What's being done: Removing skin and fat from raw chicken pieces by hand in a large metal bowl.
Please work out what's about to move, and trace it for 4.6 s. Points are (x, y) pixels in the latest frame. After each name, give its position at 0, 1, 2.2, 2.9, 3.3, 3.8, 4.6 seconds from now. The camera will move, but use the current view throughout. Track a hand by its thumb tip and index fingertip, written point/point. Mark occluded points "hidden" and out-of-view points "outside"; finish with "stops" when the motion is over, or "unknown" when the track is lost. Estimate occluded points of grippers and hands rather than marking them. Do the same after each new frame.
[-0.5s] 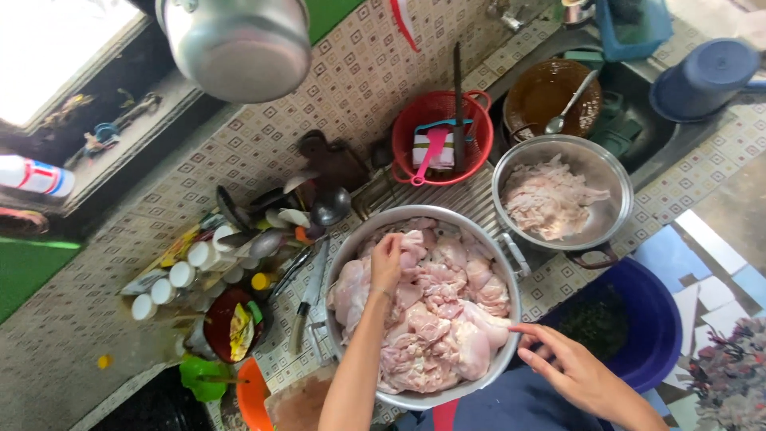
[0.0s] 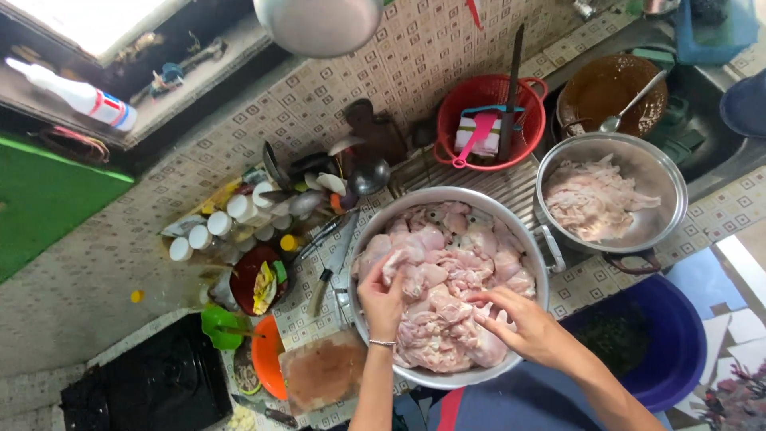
raw chicken piece with white fat: hidden (500, 262) (427, 279) (427, 309) (433, 298) (445, 304) hidden
left hand: (404, 271)/(399, 249) (495, 295)/(515, 274) (412, 276)/(421, 277) (406, 297)/(420, 295) (422, 313)/(418, 293) (433, 299)/(439, 299) (516, 282)/(510, 266)
right hand: (481, 318)/(469, 302) (546, 330)/(532, 319) (485, 298)/(482, 273) (436, 317)/(430, 299) (454, 302)/(453, 294) (465, 301)/(461, 293) (557, 343)/(539, 343)

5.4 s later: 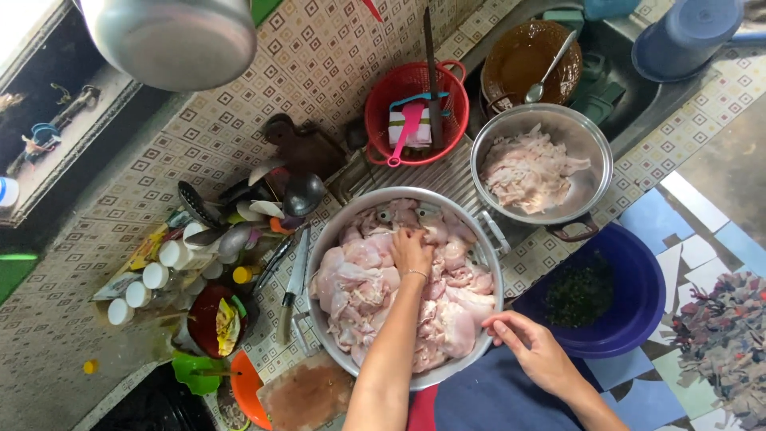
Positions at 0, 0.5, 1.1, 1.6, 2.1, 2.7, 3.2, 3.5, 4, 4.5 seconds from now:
raw chicken piece with pale skin: (431, 231) (421, 249) (354, 315) (366, 333) (367, 338) (392, 339) (436, 339) (495, 304) (450, 310) (425, 333)
left hand: (431, 245)/(426, 233) (402, 234)/(403, 248) (331, 315)/(317, 310) (358, 343)/(345, 327) (352, 335)/(356, 348) (358, 355)/(349, 370) (355, 313)/(356, 325) (354, 311)/(358, 308) (427, 327)/(424, 338) (408, 323)/(394, 348)
right hand: (496, 324)/(483, 328) (486, 323)/(474, 327) (373, 339)/(370, 310) (393, 336)/(373, 301) (391, 338)/(376, 324) (415, 330)/(409, 326) (456, 329)/(439, 332) (517, 316)/(490, 306) (460, 323)/(456, 309) (423, 345)/(404, 348)

